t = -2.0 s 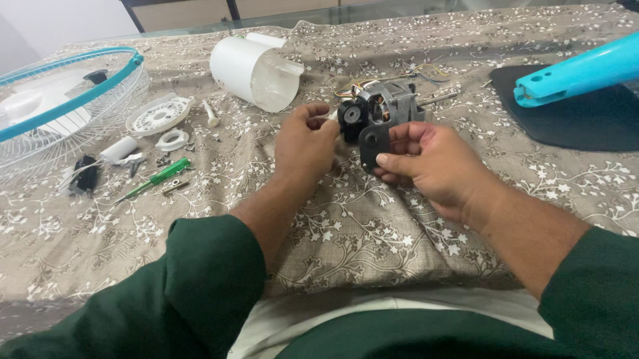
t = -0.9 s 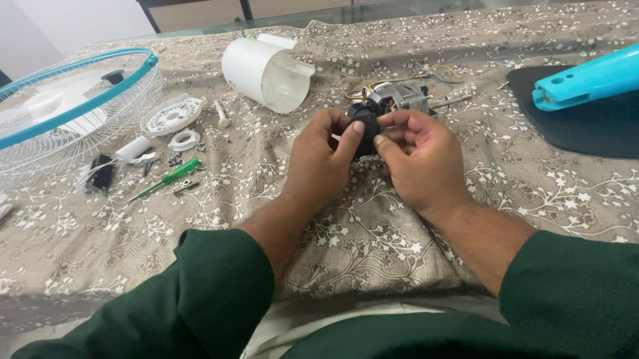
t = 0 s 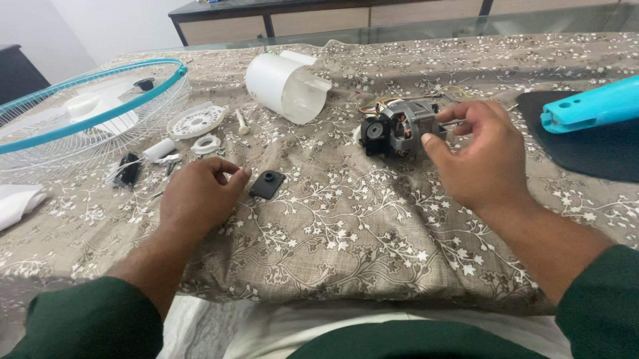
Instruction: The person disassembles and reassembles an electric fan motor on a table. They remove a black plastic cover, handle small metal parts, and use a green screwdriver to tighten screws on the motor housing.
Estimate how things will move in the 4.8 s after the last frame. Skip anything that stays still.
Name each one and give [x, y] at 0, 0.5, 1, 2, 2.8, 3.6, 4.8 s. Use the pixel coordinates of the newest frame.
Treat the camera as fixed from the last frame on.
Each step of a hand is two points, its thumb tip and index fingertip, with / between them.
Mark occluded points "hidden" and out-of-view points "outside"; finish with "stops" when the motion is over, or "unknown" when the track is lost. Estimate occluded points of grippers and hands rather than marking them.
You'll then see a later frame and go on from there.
black plastic gearbox cover: [267, 183] [267, 183] [266, 189] [257, 187] [279, 177] stops
white cloth: [18, 203] [18, 203] outside hidden hidden hidden hidden
turquoise fan base: [601, 104] [601, 104] [601, 104] [601, 104] [601, 104] outside [622, 58]
left hand: [247, 177]/[236, 174] [128, 209]/[109, 205] [46, 209]/outside outside [307, 130]/[304, 122] [317, 150]/[307, 144] [320, 155]/[310, 149]
right hand: [429, 138]/[444, 121] [294, 198]/[293, 178] [250, 205]/[250, 178] [253, 204]/[254, 177] [520, 117]/[555, 69] [634, 154]/outside [522, 118]/[521, 86]

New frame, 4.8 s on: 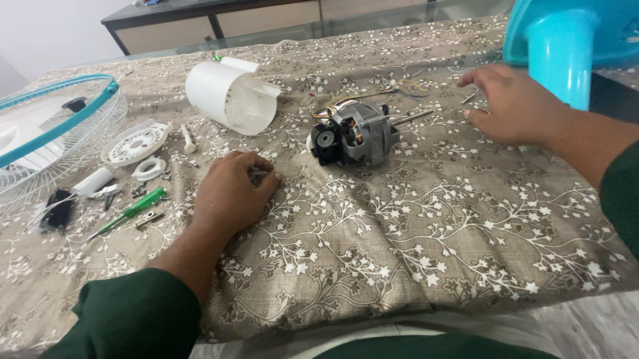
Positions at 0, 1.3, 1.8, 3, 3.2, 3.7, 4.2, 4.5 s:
small metal pin: [467, 98] [456, 94] [406, 159] [376, 194] [378, 194] [364, 183] [359, 180] [363, 189]
left hand: [277, 179]/[267, 174] [281, 178]/[271, 175] [286, 182]/[276, 162] [374, 200]/[364, 212] [372, 194]/[365, 211] [357, 187]/[352, 190] [350, 181]/[344, 187] [357, 193]/[350, 190]
right hand: [478, 117]/[474, 86] [460, 107]/[456, 96] [412, 149]/[418, 151] [385, 202]/[383, 195] [385, 205]/[387, 191] [376, 186]/[375, 183] [368, 185]/[366, 179] [374, 192]/[372, 182]

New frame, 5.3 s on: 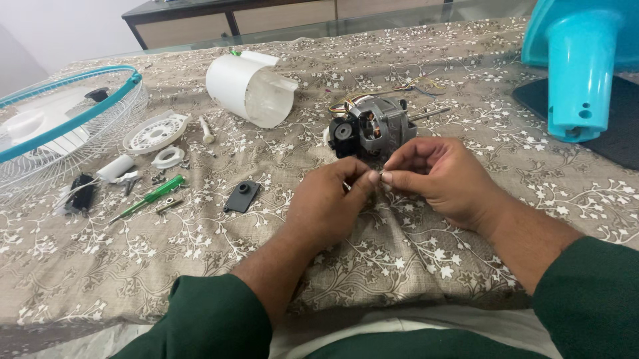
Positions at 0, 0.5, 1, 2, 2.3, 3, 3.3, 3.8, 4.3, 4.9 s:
left hand: [377, 177]/[367, 184] [375, 174]/[366, 174] [374, 171]/[365, 187] [372, 173]/[366, 171] [369, 171]/[364, 169] [364, 176]/[361, 174] [367, 178]/[365, 174] [372, 180]/[370, 174] [371, 180]/[367, 174] [372, 169]/[369, 167]
right hand: [389, 178]/[388, 170] [392, 176]/[391, 169] [391, 177]/[391, 168] [393, 161]/[388, 150] [384, 170]/[381, 173] [388, 164]/[383, 180] [388, 162]/[380, 185] [383, 172]/[378, 186] [383, 176]/[381, 181] [394, 155]/[386, 160]

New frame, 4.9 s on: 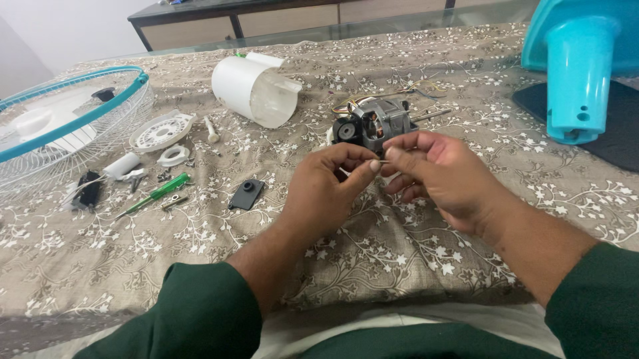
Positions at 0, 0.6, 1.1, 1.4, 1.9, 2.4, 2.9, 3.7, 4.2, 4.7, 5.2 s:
small metal pin: [383, 162] [390, 157] [384, 154] [385, 155] [382, 155] [381, 158] [377, 169] [376, 168] [374, 176] [335, 158] [337, 159]
left hand: [377, 167]/[373, 165] [379, 161]/[377, 160] [375, 157]/[373, 158] [372, 157]/[372, 157] [372, 157]/[370, 157] [372, 160]/[371, 162] [362, 160]/[364, 184] [366, 161]/[365, 175] [361, 160]/[362, 196] [322, 151]/[327, 174] [324, 151]/[330, 175]
right hand: [399, 154]/[390, 159] [396, 153]/[392, 157] [398, 151]/[397, 153] [395, 150]/[390, 156] [397, 152]/[396, 144] [399, 157]/[404, 143] [388, 176]/[397, 159] [390, 166]/[393, 160] [380, 189]/[386, 172] [444, 105]/[439, 104] [442, 103]/[441, 118]

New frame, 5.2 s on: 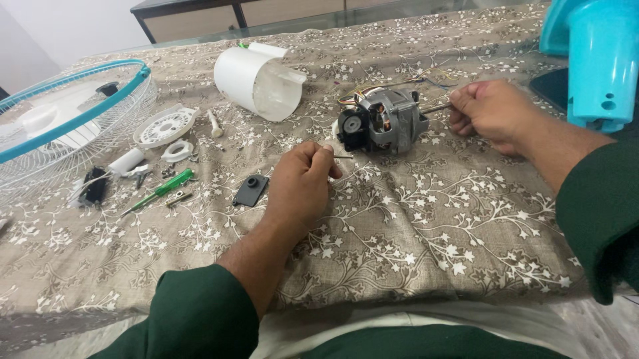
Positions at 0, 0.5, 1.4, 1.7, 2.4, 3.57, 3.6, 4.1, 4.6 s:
small metal pin: [342, 158] [351, 164] [329, 132] [326, 123] [317, 126] [340, 133] [340, 135] [336, 137] hidden
small white plastic gear: [352, 125] [352, 125] [352, 125] [352, 125] [352, 125] [349, 125] [350, 127] [359, 146] [307, 164]
left hand: [328, 149]/[335, 174] [340, 152]/[341, 177] [323, 135]/[336, 141] [321, 128]/[336, 126] [312, 129]/[329, 125] [333, 132]/[348, 136] [332, 133]/[348, 137] [333, 134]/[347, 137] [294, 140]/[309, 144]

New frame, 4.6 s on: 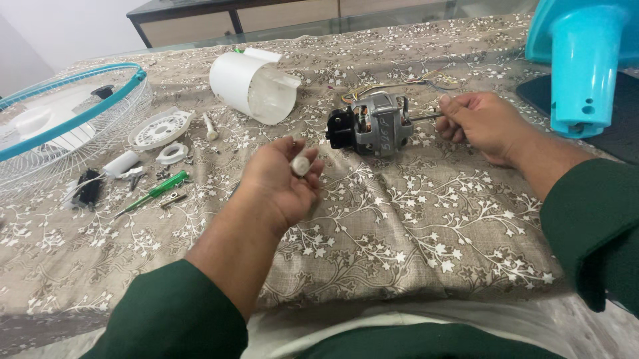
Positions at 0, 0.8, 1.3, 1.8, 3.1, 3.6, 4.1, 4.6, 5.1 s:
small white plastic gear: [301, 165] [285, 158] [264, 173] stops
left hand: [288, 142]/[303, 146] [270, 132]/[285, 138] [389, 182]/[380, 188] [377, 172]/[384, 198] [372, 171]/[368, 181] [378, 174]/[371, 181] [376, 175]/[369, 183] stops
right hand: [444, 104]/[441, 124] [479, 75]/[460, 100] [384, 159]/[378, 172] [401, 172]/[388, 171] [404, 157]/[403, 152] [402, 164]/[401, 159] [397, 163]/[398, 159] [397, 171]/[398, 156] [400, 172]/[404, 157]

